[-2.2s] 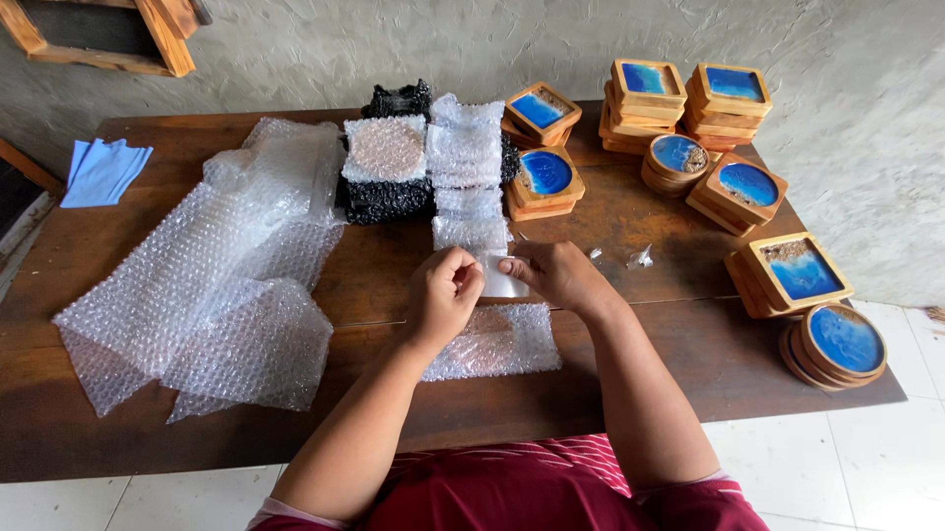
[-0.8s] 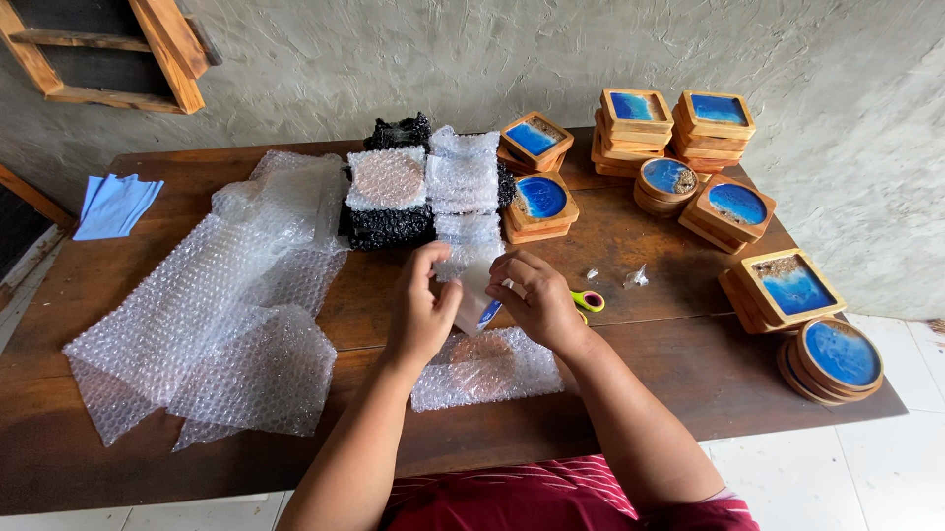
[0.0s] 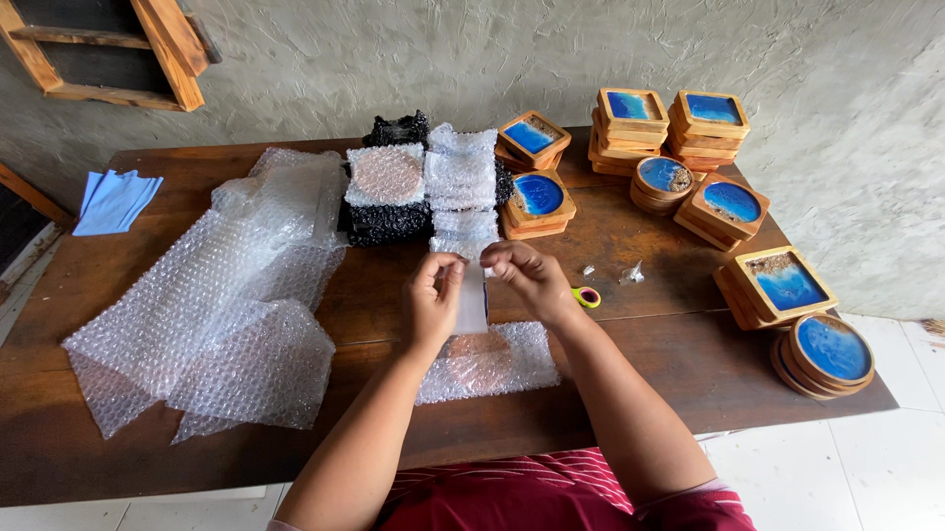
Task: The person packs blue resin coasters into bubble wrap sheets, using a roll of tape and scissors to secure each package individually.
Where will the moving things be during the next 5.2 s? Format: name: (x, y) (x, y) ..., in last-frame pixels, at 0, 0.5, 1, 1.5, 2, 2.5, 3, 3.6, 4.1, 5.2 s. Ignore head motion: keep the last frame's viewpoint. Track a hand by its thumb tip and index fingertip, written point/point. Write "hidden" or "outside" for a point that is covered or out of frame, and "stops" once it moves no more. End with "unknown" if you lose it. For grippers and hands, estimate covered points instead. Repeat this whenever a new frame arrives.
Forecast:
clear tape roll: (470, 302) (465, 298) (468, 296) (470, 296) (480, 299) (483, 301) (487, 304) (489, 303) (489, 304) (482, 299)
green-handled scissors: (579, 295) (579, 295) (554, 290) (547, 285) (554, 278) (565, 278) (553, 275) (556, 275) (558, 277) (557, 296)
left hand: (460, 266)/(465, 270) (456, 263)/(461, 264) (468, 254)/(470, 252) (471, 252)/(477, 248) (487, 260)/(494, 257) (487, 260)/(493, 254) (495, 261)/(501, 255) (496, 262)/(504, 256) (496, 263)/(503, 255) (479, 247)/(482, 242)
right hand: (489, 270)/(486, 268) (573, 310)/(574, 293) (566, 310)/(574, 292) (575, 316)/(559, 289) (573, 312)/(558, 279) (574, 308)/(563, 278) (566, 306)/(556, 276) (570, 306)/(559, 275) (572, 302)/(564, 278) (565, 321)/(579, 298)

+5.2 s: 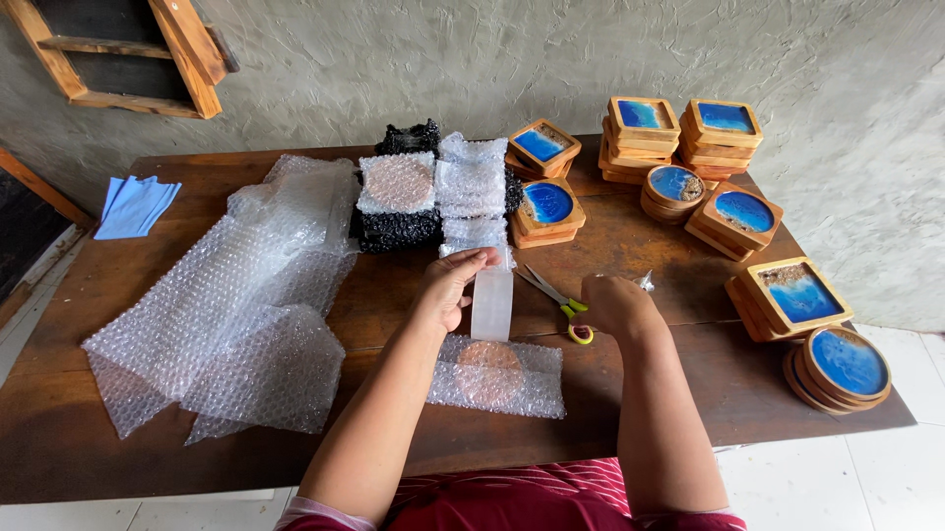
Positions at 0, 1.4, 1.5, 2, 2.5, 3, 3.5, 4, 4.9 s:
clear tape roll: (490, 305) (490, 307) (491, 306) (472, 265) (468, 234) stops
coaster in clear bubble wrap: (493, 376) (493, 376) (493, 376) (493, 376) (493, 376) (493, 376) (493, 379) (497, 375) (512, 372)
small strip of clear tape: hidden (515, 254) (510, 247) hidden hidden hidden (526, 282) (546, 286) (542, 276)
left hand: (488, 253)/(491, 249) (498, 312)/(464, 284) (498, 315)/(484, 300) (474, 300)/(474, 289) (466, 273)/(476, 258) (476, 287)/(480, 260) (510, 409)/(507, 362) (504, 366)/(474, 340) (510, 343)/(500, 330)
right hand: (574, 329)/(588, 306) (525, 268)/(528, 255) (526, 271)/(523, 253) (550, 261)/(558, 229) (555, 249)/(558, 243) (548, 251)/(554, 247) (516, 337)/(505, 290) (528, 357)/(552, 300) (523, 341)/(548, 288)

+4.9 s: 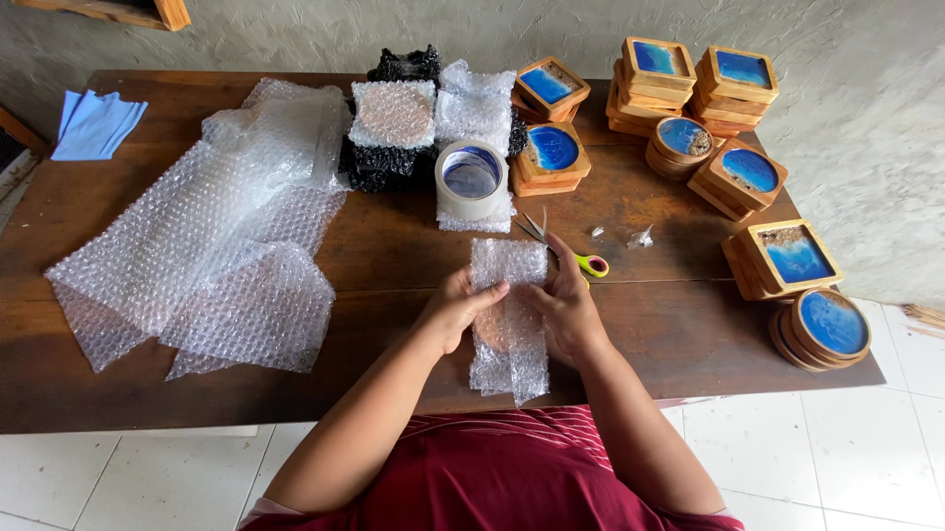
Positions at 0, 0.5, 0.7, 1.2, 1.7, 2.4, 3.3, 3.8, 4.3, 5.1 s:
coaster in clear bubble wrap: (508, 317) (506, 319) (502, 328) (510, 335) (502, 332) (501, 320) (498, 294) (496, 287) stops
small strip of clear tape: (545, 221) (527, 216) (520, 231) (521, 256) (521, 252) (545, 212) hidden hidden hidden hidden
left hand: (508, 288)/(497, 275) (507, 287)/(499, 273) (507, 298)/(504, 276) (490, 289)/(502, 292) (499, 312)/(478, 292) (497, 295)/(472, 282) (504, 276)/(489, 262) (500, 275)/(486, 260) (509, 277)/(488, 263) (491, 269)/(476, 266)
right hand: (521, 287)/(550, 234) (511, 281)/(531, 228) (516, 284)/(532, 237) (519, 289)/(535, 259) (536, 300)/(536, 258) (515, 295)/(548, 229) (515, 283)/(515, 290) (505, 277)/(510, 287) (503, 280)/(509, 290) (499, 288)/(512, 301)

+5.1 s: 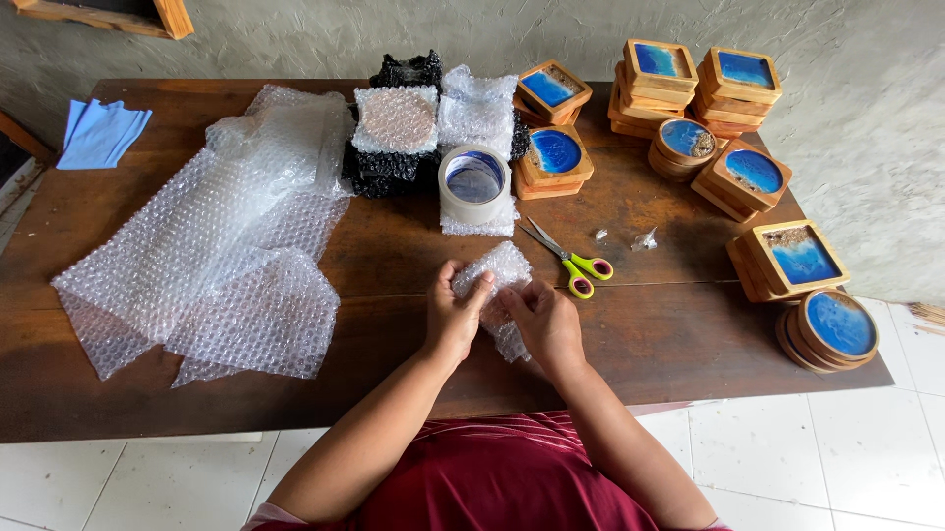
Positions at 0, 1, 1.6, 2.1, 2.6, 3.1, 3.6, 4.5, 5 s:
clear tape roll: (474, 183) (474, 183) (474, 183) (474, 183) (475, 179) (503, 197) (499, 216) (489, 266) (496, 282)
coaster in clear bubble wrap: (496, 295) (502, 264) (508, 309) (499, 303) (507, 337) stops
left hand: (496, 273)/(481, 271) (447, 249)/(445, 244) (466, 259)/(479, 270) (472, 287)/(459, 263) (489, 220)/(481, 202) (505, 236)/(495, 225) (506, 249)/(495, 240) (484, 247)/(486, 245) (498, 263)/(504, 263)
right hand: (504, 292)/(517, 305) (466, 318)/(471, 319) (502, 316)/(504, 291) (504, 306)/(522, 273) (538, 214)/(537, 194) (532, 221)/(524, 210) (521, 230)/(547, 213) (493, 281)/(497, 239) (500, 290)/(507, 274)

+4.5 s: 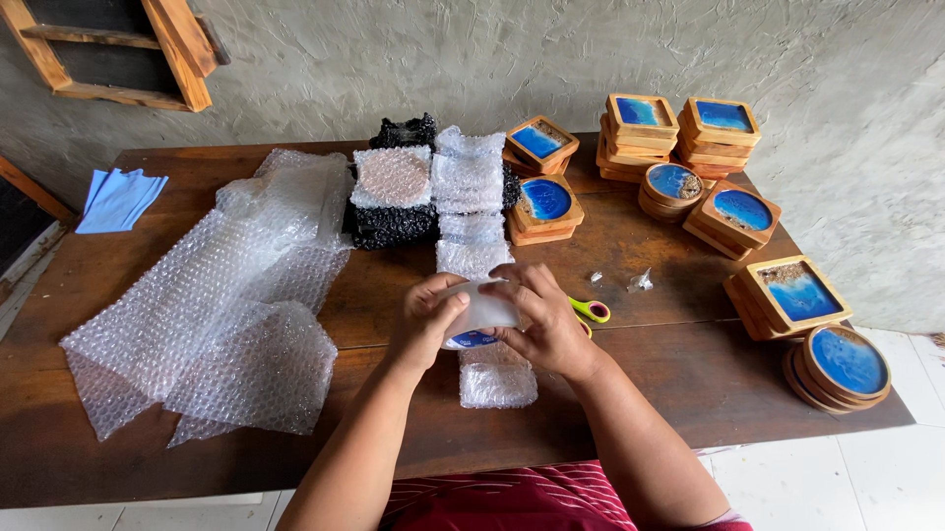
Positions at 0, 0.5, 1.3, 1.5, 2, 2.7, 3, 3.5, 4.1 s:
clear tape roll: (477, 314) (484, 330) (479, 343) (480, 339) (478, 339) (472, 344) stops
left hand: (471, 295)/(475, 294) (485, 311)/(492, 311) (486, 317)/(491, 315) (484, 316)/(486, 316) (481, 313)/(486, 310) (479, 317)/(486, 315) stops
right hand: (480, 330)/(483, 288) (487, 338)/(493, 322) (476, 360)/(497, 333) (477, 362)/(502, 332) (474, 360)/(482, 328) (470, 356)/(493, 339) (468, 358)/(482, 338) (468, 356)/(486, 344) (468, 353)/(491, 353)

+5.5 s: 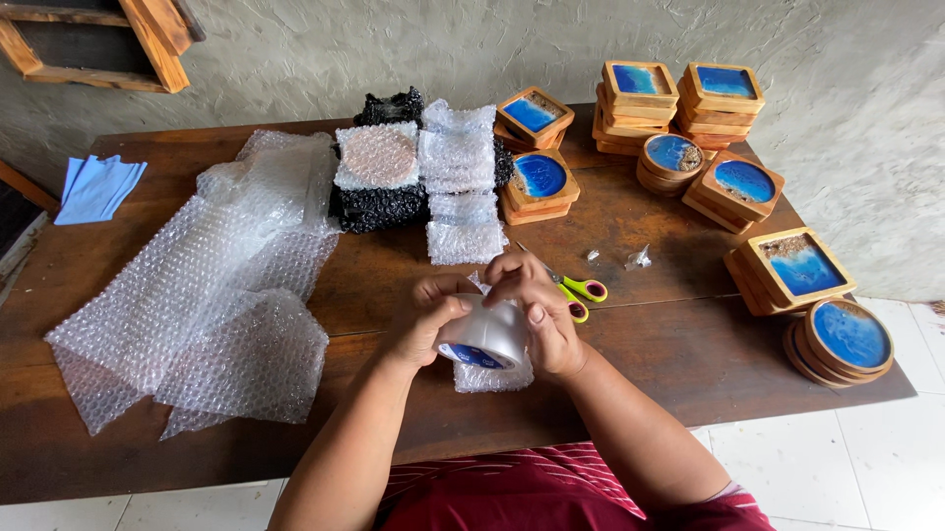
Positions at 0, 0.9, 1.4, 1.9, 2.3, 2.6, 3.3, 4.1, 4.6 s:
clear tape roll: (483, 332) (480, 339) (475, 334) (469, 337) (478, 344) (482, 344) (484, 296) (492, 308) (488, 308)
left hand: (474, 304)/(477, 301) (478, 306)/(483, 303) (469, 303)/(470, 305) (465, 303)/(470, 301) (474, 302)/(480, 296) (477, 293)/(486, 284) (511, 324)/(484, 254) (504, 310)/(492, 290) (496, 301)/(497, 256)
right hand: (537, 308)/(493, 303) (512, 313)/(495, 318) (493, 313)/(490, 311) (486, 312)/(486, 309) (499, 307)/(494, 310) (507, 298)/(503, 304) (504, 264)/(503, 272) (506, 247)/(509, 254) (536, 241)/(518, 249)

